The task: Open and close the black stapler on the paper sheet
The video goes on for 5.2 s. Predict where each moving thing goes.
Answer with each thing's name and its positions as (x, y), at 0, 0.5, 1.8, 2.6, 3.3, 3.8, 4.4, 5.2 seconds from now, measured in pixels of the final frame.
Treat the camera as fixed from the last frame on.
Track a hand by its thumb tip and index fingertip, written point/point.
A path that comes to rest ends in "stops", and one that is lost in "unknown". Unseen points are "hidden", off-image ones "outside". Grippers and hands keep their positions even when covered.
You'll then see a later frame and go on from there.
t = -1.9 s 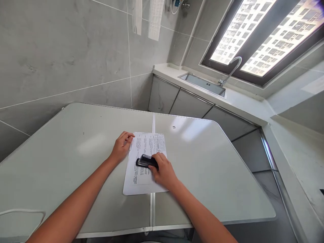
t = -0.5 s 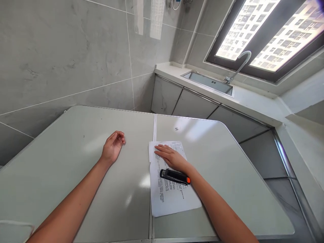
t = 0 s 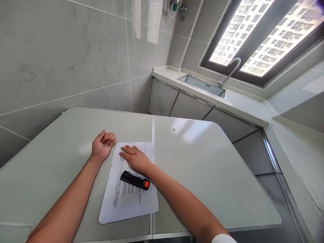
black stapler with orange button: (135, 180) (132, 180) (132, 180) (132, 180) (149, 174) (153, 172) (157, 160) (155, 155)
printed paper sheet: (131, 181) (129, 178) (130, 178) (127, 179) (147, 173) (152, 171) stops
left hand: (108, 130)/(103, 142) (112, 131)/(106, 143) (113, 132)/(107, 143) (115, 132)/(107, 143) (120, 134)/(111, 143) (143, 151)/(135, 158) (143, 156)/(135, 159) (148, 159)/(147, 156)
right hand: (127, 158)/(120, 154) (175, 138)/(169, 131) (143, 148)/(147, 147) (147, 153)/(149, 142) (162, 153)/(157, 151) (171, 147)/(168, 148) (158, 163)/(157, 157) (155, 157)/(153, 151)

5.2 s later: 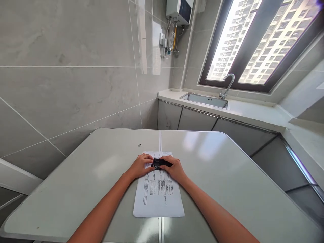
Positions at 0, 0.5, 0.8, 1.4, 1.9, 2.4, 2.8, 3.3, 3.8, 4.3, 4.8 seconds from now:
black stapler with orange button: (162, 164) (162, 165) (162, 164) (159, 165) (159, 165) (160, 163) (162, 162) (162, 168) (161, 173) stops
small strip of staples: hidden hidden hidden hidden hidden hidden hidden (148, 158) (153, 169) (174, 148) (178, 144)
left hand: (155, 168)/(154, 166) (155, 171)/(155, 166) (155, 171)/(153, 167) (154, 171)/(154, 161) (147, 155)/(153, 156) (147, 157)/(151, 155) (147, 158)/(150, 155) (147, 158)/(147, 156) (155, 170)/(151, 168) (146, 151)/(147, 152) (142, 152)/(143, 151)
right hand: (161, 165)/(159, 160) (171, 165)/(170, 162) (170, 164)/(171, 165) (162, 166)/(160, 160) (164, 167)/(157, 167) (167, 164)/(159, 164) (169, 162)/(161, 162) (161, 168)/(161, 162) (160, 173)/(153, 171) (175, 151)/(172, 151) (180, 144)/(179, 145)

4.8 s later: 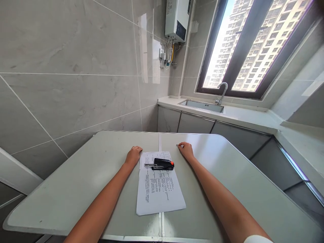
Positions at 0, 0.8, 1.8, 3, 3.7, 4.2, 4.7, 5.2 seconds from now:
black stapler with orange button: (163, 165) (162, 165) (162, 165) (184, 157) (177, 166) (174, 167) (172, 169) (176, 169)
left hand: (143, 152)/(144, 152) (149, 159)/(147, 157) (150, 166)/(151, 165) (157, 179)/(161, 169) (161, 185)/(168, 176) stops
right hand: (179, 145)/(179, 146) (167, 161)/(166, 155) (164, 166)/(162, 162) (184, 157)/(183, 154) (178, 168)/(169, 161) (176, 170)/(167, 163) (177, 171)/(165, 165) (181, 171)/(171, 161)

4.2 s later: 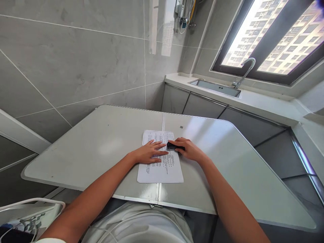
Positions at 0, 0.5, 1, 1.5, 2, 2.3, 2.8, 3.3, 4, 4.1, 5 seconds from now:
black stapler with orange button: (175, 146) (173, 147) (177, 147) (184, 135) (164, 144) (184, 148) (186, 149) (186, 149) (176, 155) (173, 156) (135, 142)
printed paper sheet: (159, 157) (159, 157) (159, 157) (159, 157) (163, 158) (183, 162) (184, 162) (184, 162) (177, 174) (174, 175) (136, 162)
left hand: (161, 162)/(169, 154) (161, 162)/(169, 154) (161, 161)/(169, 155) (158, 151)/(163, 144) (145, 136)/(147, 136) (145, 136)/(146, 136) (142, 135)/(141, 136) (140, 134)/(139, 136) (142, 134)/(140, 135) (142, 133)/(139, 134) (126, 123)/(127, 127)
right hand: (177, 148)/(168, 141) (177, 149)/(165, 143) (181, 150)/(172, 140) (184, 139)/(186, 139) (168, 148)/(170, 147) (185, 151)/(187, 151) (207, 140)/(202, 146) (205, 139)/(202, 147) (177, 159)/(173, 152) (174, 161)/(171, 154) (134, 145)/(134, 138)

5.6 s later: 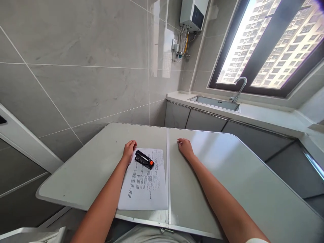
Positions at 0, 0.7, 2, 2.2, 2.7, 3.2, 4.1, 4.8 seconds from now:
small strip of staples: (178, 142) (144, 138) stops
left hand: (136, 141)/(136, 145) (136, 142)/(136, 146) (138, 142)/(137, 147) (137, 142)/(137, 146) (138, 142)/(138, 147) (142, 149)/(143, 150) (141, 147)/(141, 148) (137, 144)/(140, 144)
right hand: (179, 143)/(175, 141) (153, 138)/(151, 136) (193, 156)/(193, 159) (193, 156)/(193, 159) (193, 156)/(194, 159) (189, 157)/(190, 160) (160, 162)/(163, 160) (163, 166)/(160, 167)

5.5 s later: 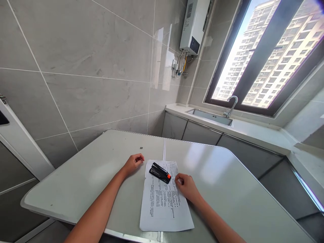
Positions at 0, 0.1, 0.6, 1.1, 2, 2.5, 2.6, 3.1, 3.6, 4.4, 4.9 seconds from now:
black stapler with orange button: (160, 173) (161, 173) (159, 172) (162, 169) (163, 170) (163, 170) (163, 169) (165, 164) (161, 167) (163, 170) (163, 170)
left hand: (141, 161)/(144, 162) (143, 164)/(145, 165) (152, 179)/(152, 169) (151, 177)/(153, 168) (153, 176)/(152, 172) (154, 175)/(151, 171) (154, 175)/(151, 171) (149, 157)/(153, 156) (149, 157)/(152, 158) (149, 158)/(152, 153) (152, 162)/(154, 157)
right hand: (178, 182)/(176, 183) (179, 181)/(177, 182) (163, 175)/(160, 169) (166, 171)/(162, 166) (171, 166)/(172, 171) (170, 167)/(169, 168) (166, 170)/(165, 164) (167, 169)/(164, 164) (166, 173)/(158, 169) (162, 167)/(159, 162) (160, 162)/(154, 162)

